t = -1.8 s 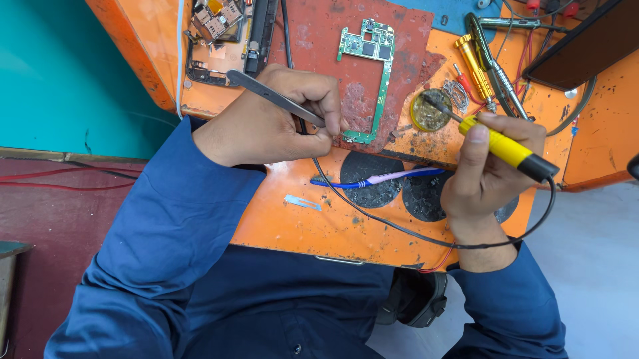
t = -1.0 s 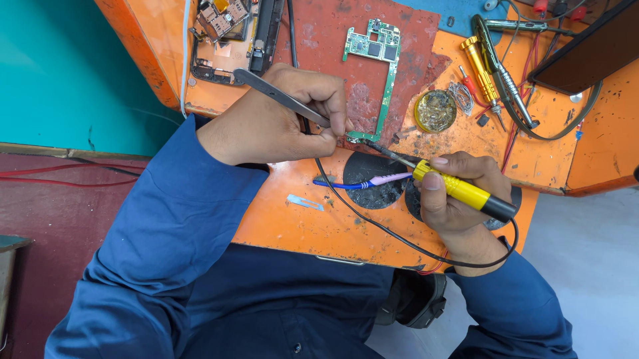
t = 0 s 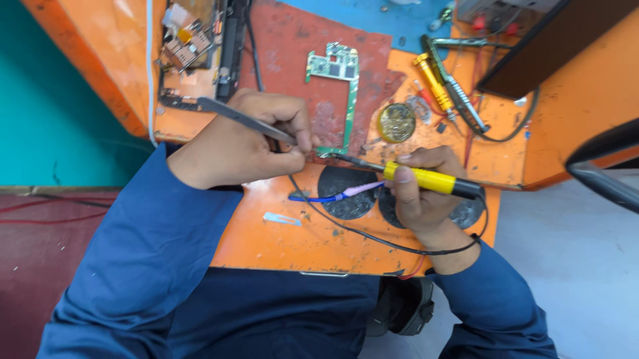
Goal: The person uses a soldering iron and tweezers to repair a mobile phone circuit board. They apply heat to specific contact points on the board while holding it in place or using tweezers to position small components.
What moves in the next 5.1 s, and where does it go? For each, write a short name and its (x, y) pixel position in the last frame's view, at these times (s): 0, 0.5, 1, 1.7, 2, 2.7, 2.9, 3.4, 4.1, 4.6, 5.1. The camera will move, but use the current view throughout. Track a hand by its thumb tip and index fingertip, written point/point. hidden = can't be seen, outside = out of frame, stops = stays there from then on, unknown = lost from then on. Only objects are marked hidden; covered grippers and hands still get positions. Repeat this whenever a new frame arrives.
yellow-handled soldering iron: (421, 178) (420, 177) (422, 173) (421, 164) stops
metal tweezers: (250, 122) (247, 124) (256, 124) (281, 90) (277, 88) (279, 97) (279, 97) (283, 95) (280, 93) stops
right hand: (404, 166)/(410, 161) (402, 166)/(406, 160) (405, 161)/(407, 157) (400, 149)/(405, 154) (402, 148)/(407, 151) (402, 151)/(407, 152) stops

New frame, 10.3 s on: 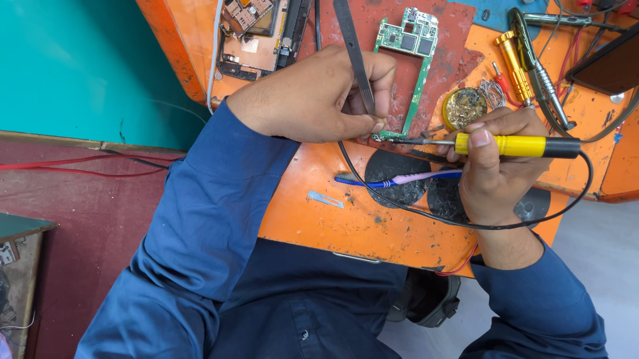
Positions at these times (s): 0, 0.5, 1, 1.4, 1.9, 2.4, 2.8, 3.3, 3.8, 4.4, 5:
yellow-handled soldering iron: (502, 146) (496, 170) (458, 195) (458, 198) (456, 199) (466, 202) (483, 177) (487, 165) (498, 166) stops
right hand: (480, 131)/(486, 138) (478, 151)/(483, 147) (431, 178)/(450, 169) (432, 177)/(449, 171) (428, 181)/(448, 174) (440, 185)/(461, 177) (462, 163)/(477, 153) (467, 152)/(476, 141) (479, 150)/(486, 144) stops

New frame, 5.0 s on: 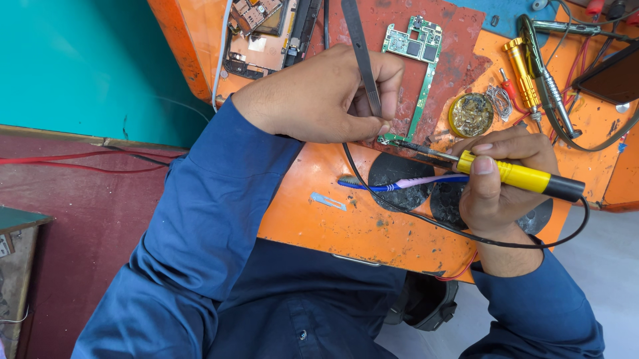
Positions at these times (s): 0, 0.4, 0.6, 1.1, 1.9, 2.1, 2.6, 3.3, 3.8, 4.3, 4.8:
yellow-handled soldering iron: (504, 173) (504, 174) (504, 173) (502, 173) (442, 225) (423, 235) (418, 241) (420, 228) (420, 228) (424, 232) (426, 226)
right hand: (485, 157)/(491, 152) (487, 157)/(492, 153) (487, 156)/(491, 151) (484, 157)/(488, 152) (414, 200)/(431, 195) (400, 209)/(411, 203) (396, 214)/(405, 208) (397, 205)/(410, 197) (399, 204)/(413, 196) (401, 208)/(416, 200) (402, 202)/(419, 196)

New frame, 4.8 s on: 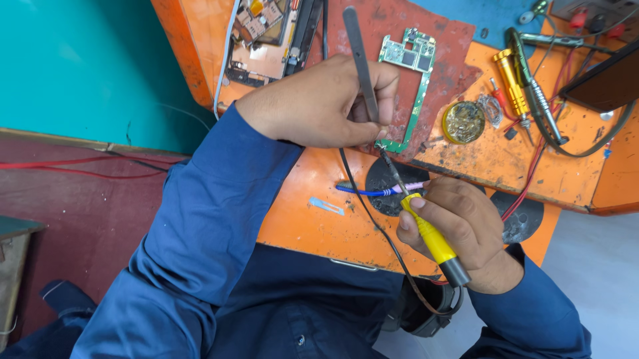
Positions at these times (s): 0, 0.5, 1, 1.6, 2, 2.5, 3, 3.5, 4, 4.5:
yellow-handled soldering iron: (426, 230) (428, 228) (431, 231) (435, 231) (434, 231) (432, 232) (433, 232) (431, 232) (440, 236) (440, 237)
right hand: (403, 207)/(420, 201) (402, 207)/(422, 200) (404, 207)/(422, 201) (407, 208)/(425, 200) (406, 208)/(424, 201) (404, 208)/(422, 201) (406, 209)/(422, 202) (406, 209)/(422, 202) (415, 209)/(431, 205) (416, 209)/(432, 205)

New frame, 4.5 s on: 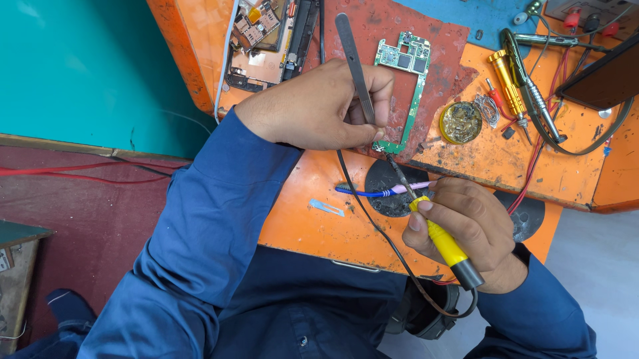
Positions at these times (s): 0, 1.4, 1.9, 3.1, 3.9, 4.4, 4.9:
yellow-handled soldering iron: (437, 234) (451, 225) (488, 192) (484, 195) (481, 195) (475, 200) (478, 200)
right hand: (414, 207)/(429, 203) (422, 200)/(443, 196) (471, 169)/(480, 177) (467, 173)/(477, 177) (464, 174)/(474, 177) (457, 174)/(472, 177) (457, 178)/(474, 178)

